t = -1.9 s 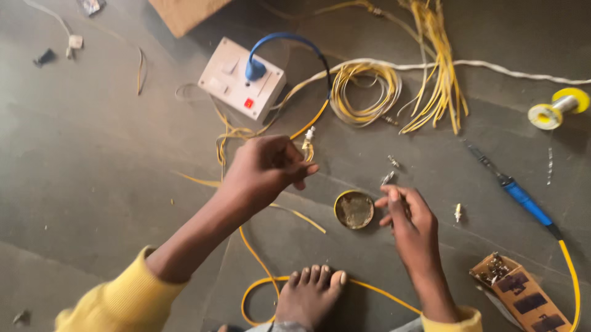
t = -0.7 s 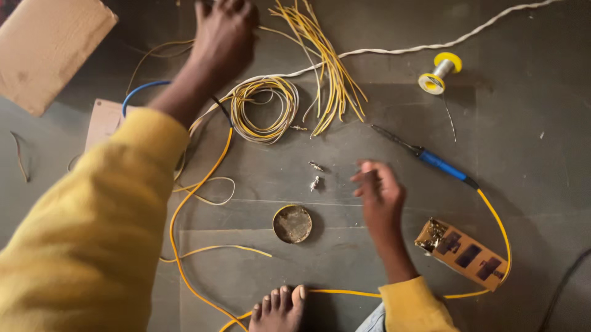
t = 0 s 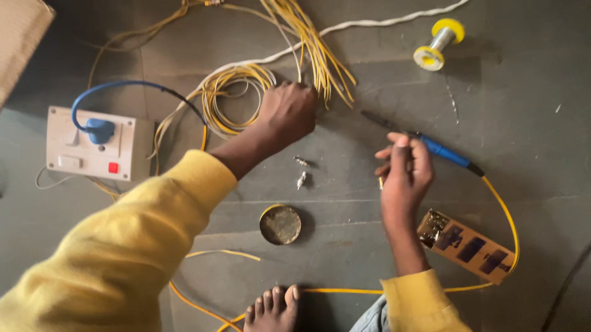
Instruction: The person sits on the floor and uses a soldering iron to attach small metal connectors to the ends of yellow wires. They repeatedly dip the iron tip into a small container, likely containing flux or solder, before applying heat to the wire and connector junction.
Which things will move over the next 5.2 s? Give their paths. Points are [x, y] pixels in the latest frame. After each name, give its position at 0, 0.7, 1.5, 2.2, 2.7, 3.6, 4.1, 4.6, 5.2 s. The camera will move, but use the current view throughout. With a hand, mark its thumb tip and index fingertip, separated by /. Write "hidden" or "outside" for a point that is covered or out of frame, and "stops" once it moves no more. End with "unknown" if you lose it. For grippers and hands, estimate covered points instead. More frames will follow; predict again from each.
short yellow wire: hidden [359, 119] [302, 182] [257, 225] [301, 157] [311, 156] [309, 163] [314, 162] [321, 158]
round yellow flux tin: [280, 224] [280, 224] [280, 224] [292, 217] [312, 174] [318, 167] [317, 166] [324, 159] [330, 157]
left hand: [307, 112]/[304, 110] [326, 176]/[320, 174] [302, 147]/[304, 145] [293, 158]/[284, 161] [301, 168]/[298, 168] [308, 164]/[307, 164] [308, 167]/[304, 167] [309, 166]/[306, 168] [309, 168]/[310, 159]
right hand: [402, 139]/[390, 136] [363, 143]/[333, 150] [290, 208]/[284, 221] [304, 239]/[307, 195] [301, 199]/[326, 165] [310, 194]/[339, 161] [315, 186]/[331, 168] [324, 175]/[339, 166] [324, 179]/[340, 165]

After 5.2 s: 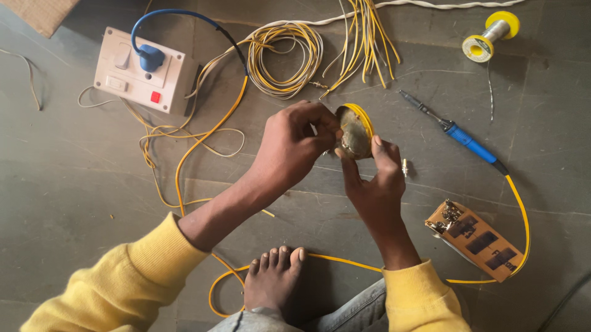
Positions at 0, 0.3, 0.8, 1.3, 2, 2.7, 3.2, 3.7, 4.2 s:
short yellow wire: [345, 130] [349, 129] [350, 132] [318, 108] [248, 167] [262, 153] stops
round yellow flux tin: [354, 131] [349, 136] [352, 133] [308, 189] [301, 198] stops
small metal connector: [328, 150] [328, 150] [328, 150] [328, 150] [340, 139] [349, 139] stops
left hand: [331, 138]/[334, 129] [344, 136]/[342, 129] [345, 142]/[345, 135] [304, 118]/[309, 113] [320, 149]/[322, 142] [332, 148]/[338, 143] [332, 146]/[337, 143] [334, 151]/[337, 146] [335, 151]/[337, 146]
right hand: [341, 153]/[361, 142] [332, 158]/[352, 144] [338, 156]/[370, 138] [310, 209]/[318, 170] [344, 148]/[347, 142] [358, 155]/[358, 146] stops

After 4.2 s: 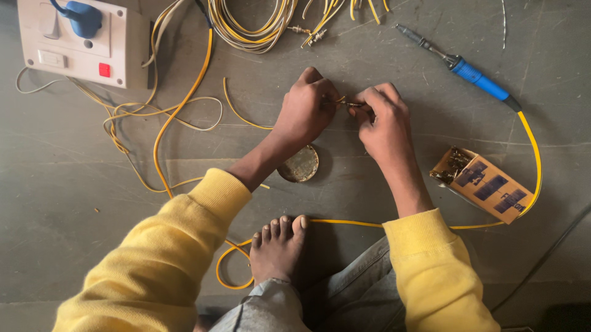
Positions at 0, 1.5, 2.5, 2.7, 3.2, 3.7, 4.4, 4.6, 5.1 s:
small metal connector: [353, 103] [358, 105] [365, 103] [367, 102] [367, 104] [360, 105] [355, 105] [357, 105] [352, 105]
blue soldering iron: [464, 71] [464, 71] [580, 99] [579, 95] [576, 92] [551, 98] [418, 112] [417, 111] [399, 121]
right hand: [356, 108]/[359, 99] [501, 75]/[472, 97] outside outside outside outside [447, 102]/[456, 114] [442, 102]/[451, 112] [399, 117]/[423, 119]

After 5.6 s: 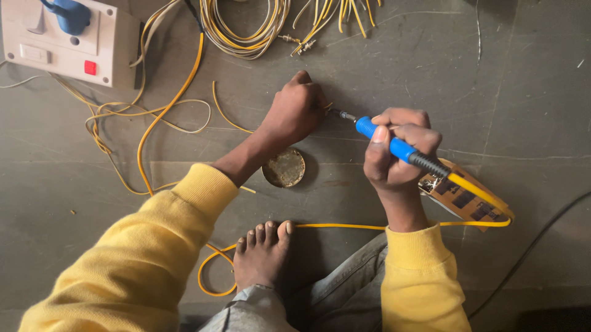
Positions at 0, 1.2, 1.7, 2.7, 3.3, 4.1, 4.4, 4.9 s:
blue soldering iron: [377, 132] [373, 136] [502, 108] [545, 107] [507, 102] [374, 91] stops
left hand: [321, 109]/[320, 106] [320, 108]/[320, 105] [316, 110]/[319, 105] [322, 112]/[324, 107] [320, 109]/[322, 105] [323, 109]/[321, 106] [323, 119]/[320, 110] [321, 124]/[323, 119]
right hand: [377, 129]/[400, 130] [379, 135]/[400, 138] [558, 117]/[549, 120] [583, 120]/[583, 116] [478, 119]/[493, 108] [344, 124]/[340, 116] [345, 122]/[343, 111] [342, 122]/[338, 109]

